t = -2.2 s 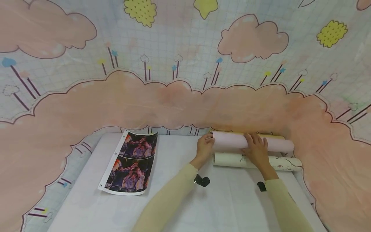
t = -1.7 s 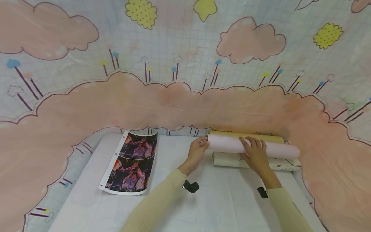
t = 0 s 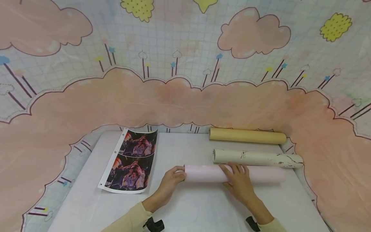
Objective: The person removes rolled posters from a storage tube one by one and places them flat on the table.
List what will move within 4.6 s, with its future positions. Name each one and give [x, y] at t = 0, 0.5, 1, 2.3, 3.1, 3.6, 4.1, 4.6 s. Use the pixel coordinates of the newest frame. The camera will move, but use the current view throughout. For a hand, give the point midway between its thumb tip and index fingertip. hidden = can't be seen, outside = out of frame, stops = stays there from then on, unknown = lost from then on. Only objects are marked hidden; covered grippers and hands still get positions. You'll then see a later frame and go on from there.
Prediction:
pink tube: [235, 174] [231, 175] [229, 176] [229, 176] [231, 175] [232, 173] [237, 173] [242, 172]
purple team photo poster: hidden hidden hidden [178, 176] [177, 171] [175, 170] [173, 168] [172, 165]
left hand: [183, 172] [181, 173] [179, 171] [176, 172] [175, 169] [169, 167] [161, 165] [151, 162]
right hand: [217, 175] [213, 176] [210, 176] [211, 176] [213, 174] [214, 173] [219, 172] [224, 171]

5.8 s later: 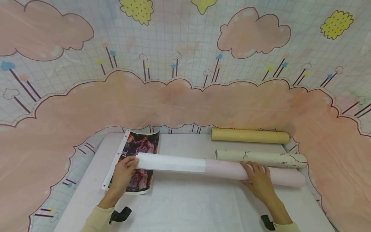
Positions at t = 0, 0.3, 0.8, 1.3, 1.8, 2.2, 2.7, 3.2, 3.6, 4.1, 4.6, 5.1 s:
pink tube: [255, 173] [257, 172] [261, 174] [266, 177] [265, 169] [263, 162] [261, 157] stops
white floral-patterned tube: [261, 158] [261, 158] [261, 158] [261, 158] [260, 156] [258, 148] [257, 145] stops
purple team photo poster: [171, 163] [170, 162] [163, 154] [160, 152] [161, 153] [160, 153] [163, 154] [181, 156] [183, 159] [192, 172] [197, 163] [194, 149]
left hand: [135, 158] [131, 157] [118, 155] [115, 155] [116, 157] [114, 158] [118, 157] [142, 150] [153, 152] [154, 152] [153, 146] [172, 152]
right hand: [237, 172] [239, 172] [243, 173] [246, 174] [247, 168] [245, 160] [239, 153] [218, 156] [205, 167] [211, 164] [214, 160] [214, 154]

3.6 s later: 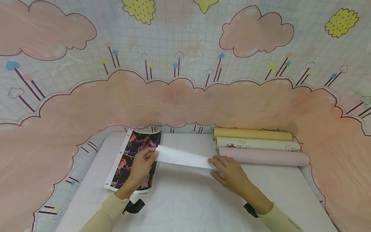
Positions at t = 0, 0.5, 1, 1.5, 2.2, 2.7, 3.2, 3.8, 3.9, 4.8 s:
purple team photo poster: [185, 158] [194, 171] [198, 163] [196, 149] [196, 157] [197, 162] [197, 163] [197, 169] stops
left hand: [155, 152] [156, 152] [154, 145] [174, 151] [170, 154] [172, 159] [170, 160] [170, 165] stops
right hand: [206, 167] [212, 164] [216, 159] [215, 154] [216, 161] [214, 162] stops

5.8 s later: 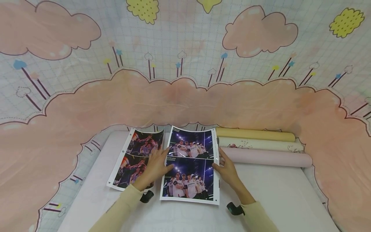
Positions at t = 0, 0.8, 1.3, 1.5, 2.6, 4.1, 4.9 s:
left hand: [168, 156] [167, 157] [168, 157] [168, 158] [180, 146] [208, 129] [214, 130]
right hand: [211, 156] [206, 157] [204, 157] [205, 157] [226, 155] [241, 135] [237, 135]

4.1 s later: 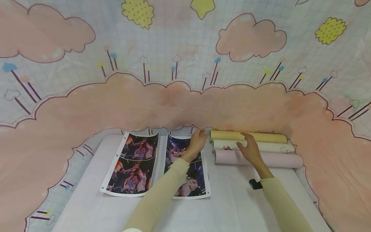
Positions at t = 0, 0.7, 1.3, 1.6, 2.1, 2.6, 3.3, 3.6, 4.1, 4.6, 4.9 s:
yellow tube: [249, 137] [249, 137] [248, 136] [249, 136] [251, 135] [254, 133] [256, 133] [256, 134] [256, 138] [253, 145] [250, 151]
left hand: [203, 131] [209, 132] [210, 138] [210, 135] [213, 129] [219, 124] [218, 124] [215, 126] [210, 133] [205, 144] [200, 151]
right hand: [235, 137] [231, 137] [228, 138] [228, 137] [232, 136] [238, 132] [238, 131] [237, 133] [235, 138] [232, 146] [229, 152]

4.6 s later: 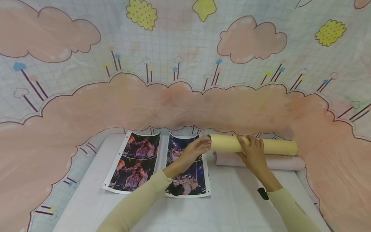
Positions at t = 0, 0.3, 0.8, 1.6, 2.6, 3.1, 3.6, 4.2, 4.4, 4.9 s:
yellow tube: [253, 145] [251, 151] [246, 162] [236, 173] [230, 176] [230, 176] [231, 177] stops
left hand: [206, 143] [201, 150] [194, 159] [184, 166] [180, 167] stops
right hand: [232, 146] [229, 152] [223, 162] [213, 171] [206, 174] stops

